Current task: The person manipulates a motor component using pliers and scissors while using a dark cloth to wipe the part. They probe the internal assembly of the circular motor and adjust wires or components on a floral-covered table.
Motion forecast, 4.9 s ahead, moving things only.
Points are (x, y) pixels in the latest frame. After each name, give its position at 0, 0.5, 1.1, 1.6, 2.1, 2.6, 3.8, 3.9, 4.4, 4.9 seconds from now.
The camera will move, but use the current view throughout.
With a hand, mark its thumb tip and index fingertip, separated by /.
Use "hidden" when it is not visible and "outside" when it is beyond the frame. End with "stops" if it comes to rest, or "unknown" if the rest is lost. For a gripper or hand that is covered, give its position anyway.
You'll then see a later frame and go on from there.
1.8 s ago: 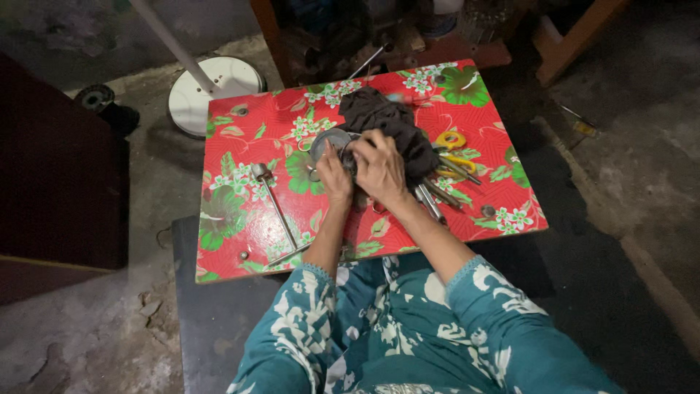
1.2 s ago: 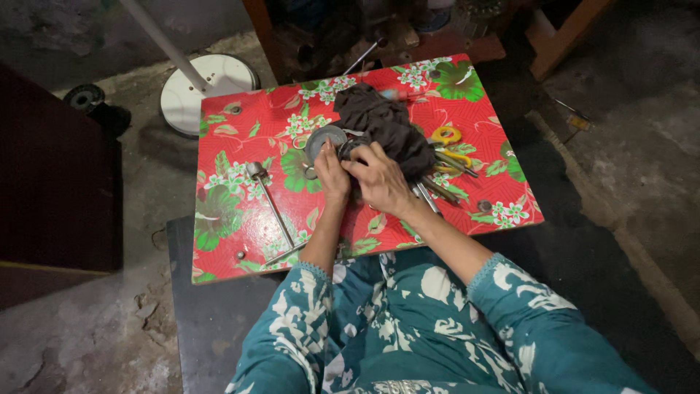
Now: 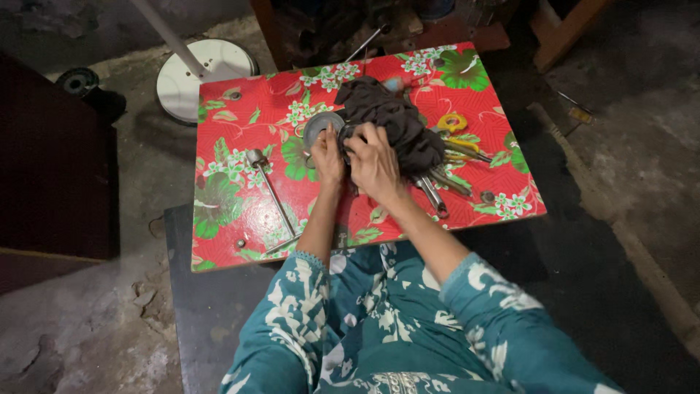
dark brown cloth: (392, 120) (387, 124) (372, 108) (381, 114) (385, 120) (387, 121) (386, 122) (384, 120) (373, 110) (391, 120)
left hand: (328, 126)/(338, 141) (331, 128)/(338, 143) (327, 129)/(336, 123) (323, 127)/(332, 142) (326, 126)/(333, 145) stops
right hand: (351, 153)/(347, 143) (369, 181)/(352, 171) (391, 140)/(378, 134) (380, 153)/(375, 144) (378, 174)/(373, 170) (354, 168)/(357, 163) (374, 189)/(366, 176) (378, 186)/(373, 177) (371, 138)/(377, 126) (367, 170)/(359, 164)

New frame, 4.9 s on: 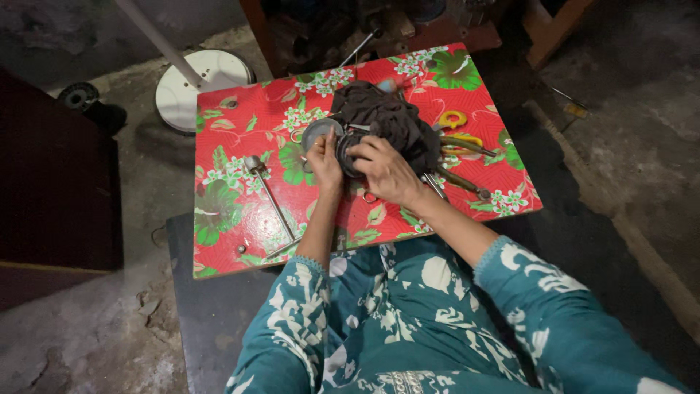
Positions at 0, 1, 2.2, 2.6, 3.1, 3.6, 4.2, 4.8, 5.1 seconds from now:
dark brown cloth: (387, 121) (387, 128) (381, 121) (386, 119) (384, 118) (382, 117) (383, 124) (379, 121) (365, 113)
left hand: (331, 131)/(335, 146) (328, 129)/(332, 147) (327, 129)/(331, 146) (353, 151)/(351, 136) (377, 178)/(330, 132) (382, 171)/(338, 138) (360, 157)/(348, 129) (369, 168)/(355, 134) (379, 181)/(354, 130)
right hand: (365, 171)/(356, 166) (368, 181)/(365, 173) (386, 177)/(377, 171) (403, 149)/(403, 138) (401, 151)/(402, 140) (399, 152)/(399, 141) (355, 161)/(353, 146) (374, 174)/(372, 173) (386, 124)/(376, 115)

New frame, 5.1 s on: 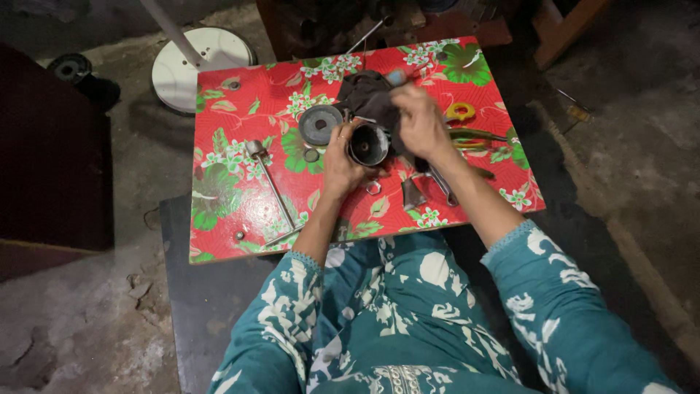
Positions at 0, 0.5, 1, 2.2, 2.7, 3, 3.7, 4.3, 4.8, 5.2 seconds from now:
dark brown cloth: (374, 104) (387, 110) (377, 107) (315, 31) (279, 115) (279, 115) (279, 115) (279, 115) (290, 103) (295, 114)
gray disc with center hole: (320, 125) (320, 125) (320, 125) (320, 125) (320, 125) (322, 124) (360, 74) (390, 122) (390, 120) (389, 126)
left hand: (385, 174)/(362, 121) (374, 160)/(357, 122) (381, 173)/(355, 127) (384, 172)/(355, 135) (386, 170)/(356, 126) (385, 168)/(353, 126) (384, 171)/(360, 132) (393, 170)/(360, 131) (314, 123)/(285, 100) (283, 85)/(281, 101)
right hand: (394, 116)/(385, 107) (377, 158)/(373, 149) (397, 121)/(397, 110) (346, 32)/outside (296, 107)/(296, 88) (327, 128)/(336, 113) (375, 74)/(377, 60) (410, 110)/(407, 104) (411, 120)/(405, 109) (409, 129)/(403, 116)

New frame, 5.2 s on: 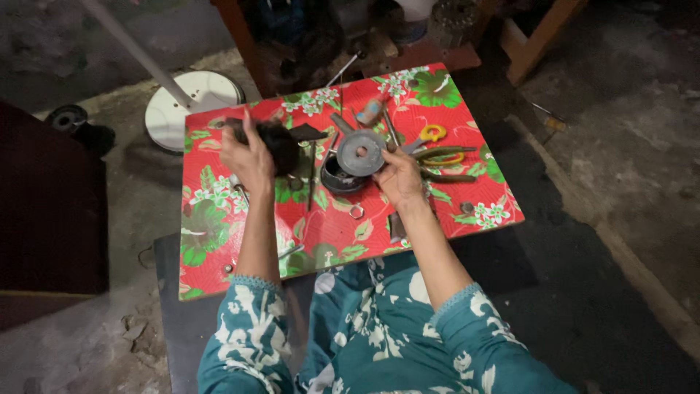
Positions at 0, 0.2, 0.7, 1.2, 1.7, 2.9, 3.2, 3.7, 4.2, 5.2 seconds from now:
dark brown cloth: (273, 144) (309, 150) (306, 152) (320, 152) (302, 153) (299, 149) (303, 151) (292, 156) (284, 149) (253, 163)
gray disc with center hole: (361, 153) (361, 153) (362, 153) (363, 153) hidden hidden hidden hidden (370, 169) (384, 155)
left hand: (260, 119)/(259, 133) (372, 148)/(361, 142) (356, 148)/(355, 135) (311, 133)/(310, 129) (362, 141)/(357, 134) (347, 138)/(352, 139) (356, 148)/(356, 150) (341, 127)/(340, 138) (220, 107)/(229, 117) (319, 156)/(336, 142)
right hand: (385, 152)/(378, 140) (384, 150)/(380, 146) (373, 154)/(366, 149) (387, 149)/(381, 140) (369, 153)/(361, 148) (347, 132)/(353, 115) (365, 112)/(342, 120) (362, 147)/(345, 137) (400, 153)/(386, 148) (393, 156)/(399, 137)

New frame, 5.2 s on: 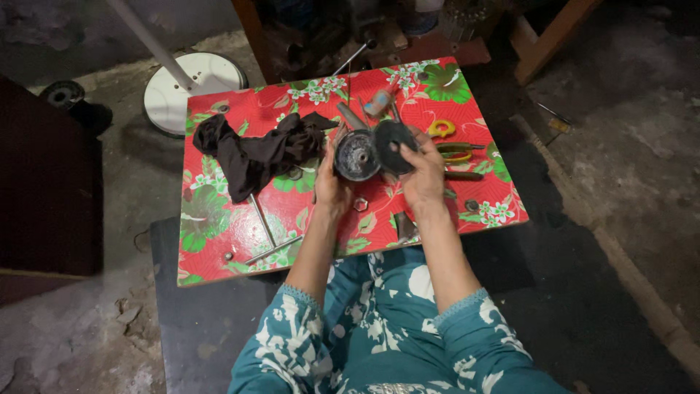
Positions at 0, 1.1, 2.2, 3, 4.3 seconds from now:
round black motor housing: (357, 155) (355, 159) (352, 160) (329, 152) (344, 156)
gray disc with center hole: (395, 147) (358, 155) (353, 155) (327, 147) (346, 152)
small metal ring nut: (360, 204) (360, 204) (360, 204) (360, 204) (351, 154)
left hand: (328, 146)/(345, 132) (324, 144)/(353, 137) (356, 165)/(350, 143) (326, 160)/(331, 145) (357, 171)/(342, 149)
right hand: (403, 148)/(410, 128) (362, 142)/(364, 125) (374, 149)/(373, 135) (378, 170)/(382, 149) (358, 149)/(352, 140)

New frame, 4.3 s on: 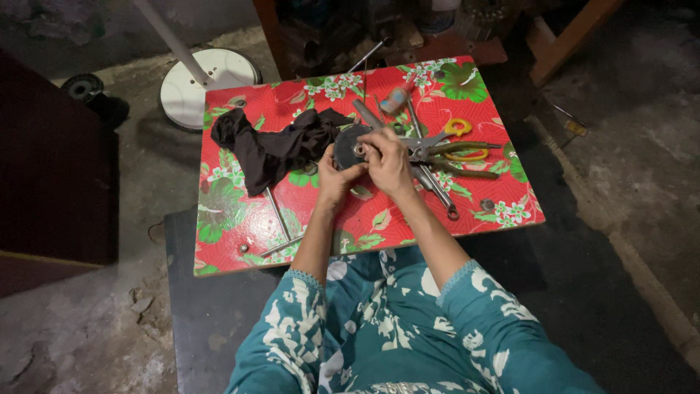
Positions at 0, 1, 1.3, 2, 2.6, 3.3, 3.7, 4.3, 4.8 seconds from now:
left hand: (367, 167)/(352, 145) (360, 172)/(356, 146) (359, 172)/(355, 145) (358, 172)/(355, 148) (356, 172)/(354, 150) (357, 168)/(356, 146) (354, 169)/(354, 146) (350, 168)/(351, 145) (349, 168)/(348, 147)
right hand: (368, 145)/(362, 136) (354, 158)/(371, 141) (358, 153)/(369, 142) (349, 152)/(373, 149) (348, 153)/(372, 149) (354, 154)/(374, 135) (349, 154)/(371, 143) (348, 159)/(369, 143) (346, 158)/(369, 147)

